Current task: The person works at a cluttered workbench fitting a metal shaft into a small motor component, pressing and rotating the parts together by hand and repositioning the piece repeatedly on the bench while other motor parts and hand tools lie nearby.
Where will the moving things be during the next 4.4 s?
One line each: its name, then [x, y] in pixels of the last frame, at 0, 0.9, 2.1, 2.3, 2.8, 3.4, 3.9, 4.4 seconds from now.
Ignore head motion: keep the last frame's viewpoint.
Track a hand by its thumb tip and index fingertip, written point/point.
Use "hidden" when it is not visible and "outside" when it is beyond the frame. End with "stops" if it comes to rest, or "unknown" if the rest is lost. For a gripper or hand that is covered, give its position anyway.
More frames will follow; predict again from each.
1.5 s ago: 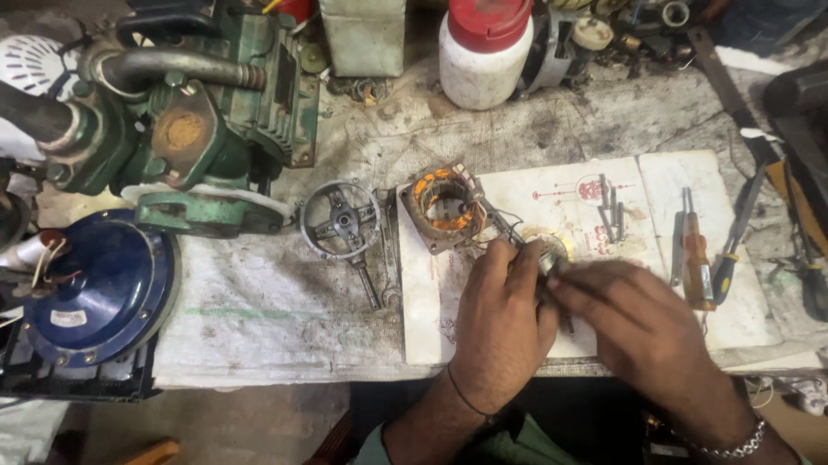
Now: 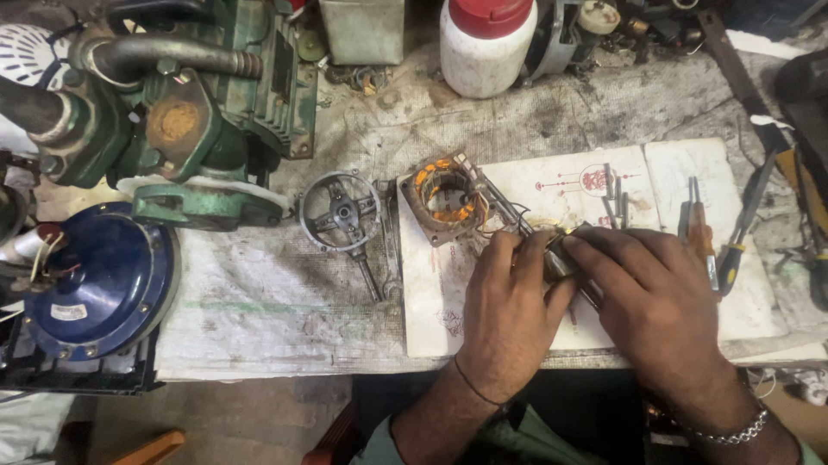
metal motor rotor with shaft: [555, 261] [550, 261] [548, 260] [547, 261] [545, 260] [549, 262] [545, 264] [540, 269]
small dark piece of sandpaper: [576, 234] hidden hidden hidden [551, 249] [561, 241] [559, 253] [559, 253]
left hand: [572, 292]/[541, 234] [568, 292]/[541, 239] [559, 290]/[542, 236] [562, 289]/[540, 238] [555, 290]/[538, 236] [567, 286]/[535, 241] [560, 287]/[531, 243] [556, 288]/[528, 246]
right hand: [594, 278]/[577, 242] [592, 289]/[567, 256] [583, 296]/[551, 262] [582, 293]/[550, 258] [580, 301]/[552, 268] [584, 283]/[565, 242] [594, 283]/[572, 250] [582, 282]/[573, 251]

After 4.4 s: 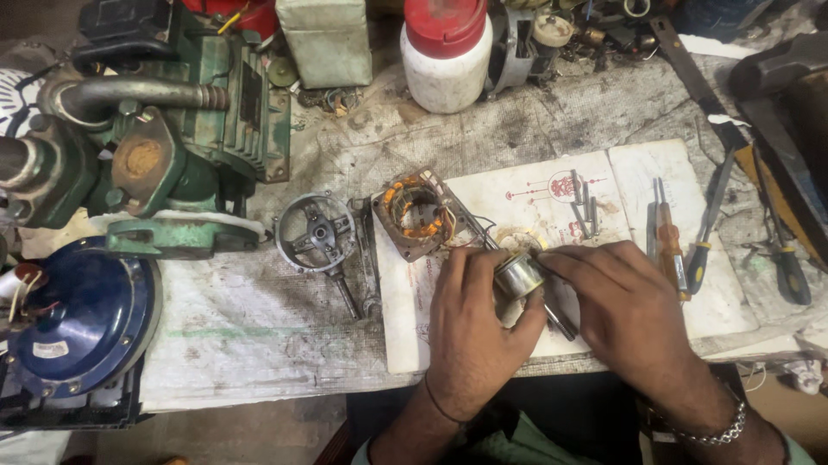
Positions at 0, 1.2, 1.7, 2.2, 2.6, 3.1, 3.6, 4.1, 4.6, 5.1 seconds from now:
small dark piece of sandpaper: [538, 258] [549, 256] [555, 249] [534, 257] [545, 265] [548, 266] [538, 267] [532, 273] [528, 274] [528, 262]
left hand: [535, 294]/[505, 254] [535, 297]/[510, 247] [540, 293]/[515, 246] [539, 297]/[515, 249] [533, 299]/[512, 249] [535, 301]/[511, 250] [539, 299]/[505, 241] [527, 306]/[511, 246] [533, 311]/[512, 244] [531, 304]/[513, 244]
right hand: [564, 286]/[551, 256] [569, 295]/[549, 266] [562, 292]/[552, 258] [561, 296]/[540, 257] [548, 293]/[540, 271] [568, 292]/[551, 272] [561, 296]/[534, 283] [555, 305]/[531, 286] [558, 303]/[525, 287] [558, 310]/[526, 281]

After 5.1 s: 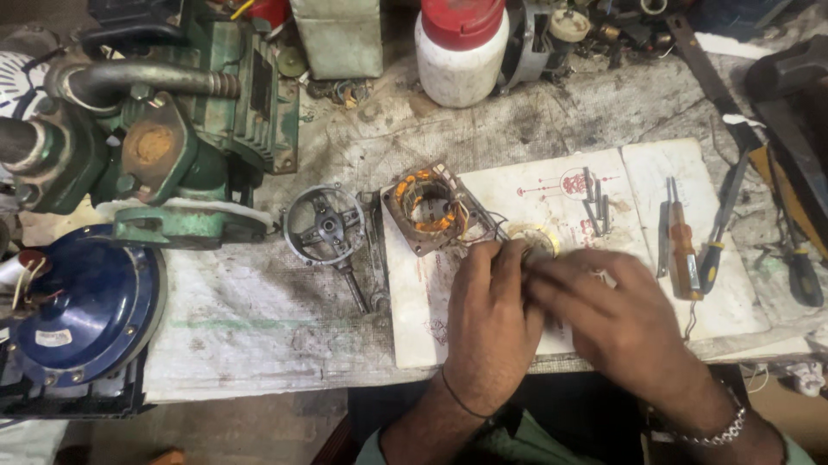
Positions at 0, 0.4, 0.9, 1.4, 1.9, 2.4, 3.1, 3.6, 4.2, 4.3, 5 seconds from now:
small dark piece of sandpaper: [536, 260] [539, 252] [546, 275] [547, 280] [554, 268] [550, 268] [550, 271] [540, 276] [547, 264] [550, 256] [543, 260]
right hand: [565, 308]/[534, 278] [569, 292]/[545, 255] [557, 309]/[541, 292] [559, 317]/[538, 297] [571, 310]/[542, 280] [565, 314]/[542, 285] [563, 308]/[540, 288] [552, 310]/[535, 289] [567, 310]/[541, 273] [566, 300]/[547, 265] [562, 305]/[539, 269]

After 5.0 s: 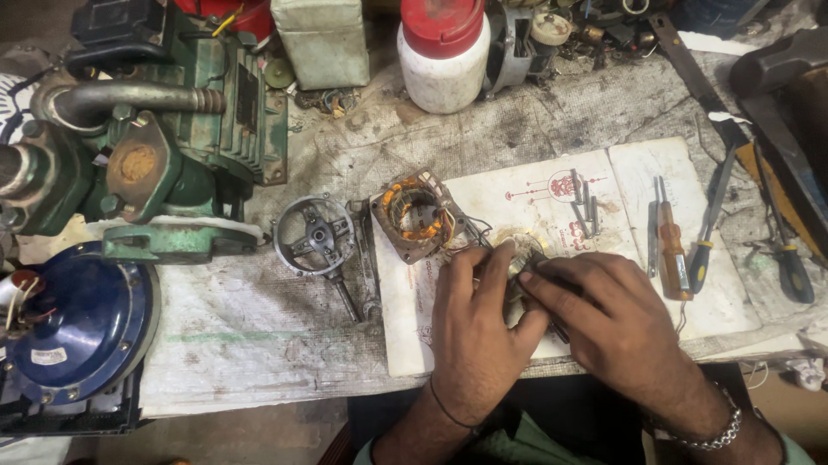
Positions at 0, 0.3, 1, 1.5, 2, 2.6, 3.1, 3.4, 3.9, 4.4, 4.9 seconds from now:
metal motor rotor with shaft: [519, 274] [522, 269] [526, 268] [529, 265] [532, 265] [532, 269] [531, 262] stops
small dark piece of sandpaper: [536, 262] [567, 244] [533, 258] [535, 257] [538, 265] [549, 267] [544, 267] [542, 268] [539, 270] [542, 256] [543, 252]
left hand: [533, 299]/[508, 247] [537, 293]/[506, 248] [541, 307]/[523, 245] [541, 312]/[526, 242] [531, 306]/[521, 237] [538, 309]/[519, 240] [535, 310]/[520, 241] [532, 310]/[520, 240] [534, 317]/[520, 240] [542, 300]/[523, 240] [544, 294]/[522, 236]
right hand: [556, 307]/[532, 272] [604, 283]/[574, 249] [567, 306]/[531, 277] [561, 302]/[533, 280] [572, 317]/[538, 288] [567, 303]/[545, 277] [563, 312]/[537, 284] [573, 319]/[538, 291] [564, 308]/[534, 290] [571, 301]/[541, 268] [577, 288]/[545, 259]

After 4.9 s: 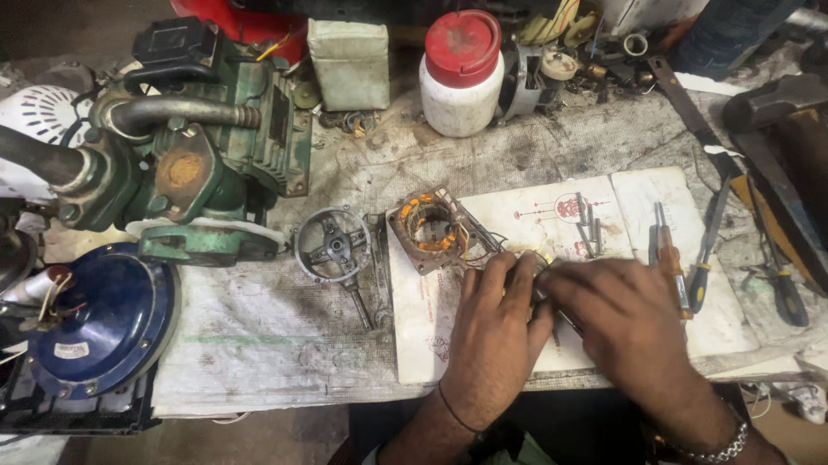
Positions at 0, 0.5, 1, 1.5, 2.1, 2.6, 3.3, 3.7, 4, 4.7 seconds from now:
small dark piece of sandpaper: [547, 271] [560, 271] [557, 275] [550, 269] [539, 282] [549, 288] [542, 301] [546, 268] [540, 269] [536, 273]
left hand: [548, 312]/[527, 255] [545, 309]/[527, 255] [542, 309]/[525, 255] [545, 308]/[525, 254] [536, 327]/[525, 257] [535, 324]/[524, 258] [527, 326]/[523, 258] [539, 315]/[522, 256] [543, 314]/[524, 257] [541, 323]/[515, 259]
right hand: [580, 307]/[550, 278] [582, 312]/[560, 279] [584, 312]/[557, 284] [575, 307]/[554, 276] [567, 328]/[531, 300] [578, 333]/[540, 303] [564, 345]/[531, 315] [573, 314]/[545, 282] [569, 310]/[539, 278] [561, 310]/[539, 282]

